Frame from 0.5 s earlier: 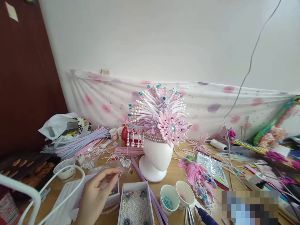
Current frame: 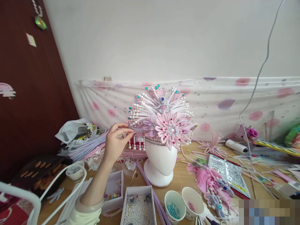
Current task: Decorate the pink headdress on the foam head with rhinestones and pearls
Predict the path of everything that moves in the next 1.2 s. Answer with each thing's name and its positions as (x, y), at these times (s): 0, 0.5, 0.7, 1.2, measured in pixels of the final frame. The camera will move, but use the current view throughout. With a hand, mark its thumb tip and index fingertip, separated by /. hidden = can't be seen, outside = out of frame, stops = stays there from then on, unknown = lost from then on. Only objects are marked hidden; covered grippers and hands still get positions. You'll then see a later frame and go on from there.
blue hot glue gun: (214, 223) outside outside outside
small rhinestone: (134, 132) (119, 149) (118, 166) outside
left hand: (130, 132)/(133, 131) (118, 151)/(117, 147) (116, 171)/(114, 163) (145, 222)/(140, 219)

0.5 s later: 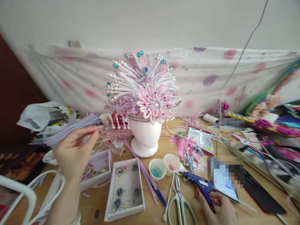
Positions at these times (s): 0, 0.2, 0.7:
blue hot glue gun: (199, 184) (202, 186) (203, 189)
small rhinestone: (100, 129) (102, 146) (131, 189)
left hand: (99, 131)/(97, 127) (99, 151)/(97, 143) (131, 187)/(128, 184)

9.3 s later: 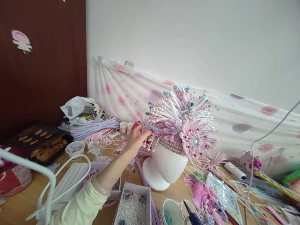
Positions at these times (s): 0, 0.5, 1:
left hand: (152, 131)/(150, 130) (140, 129)/(140, 125) (152, 127)/(146, 120)

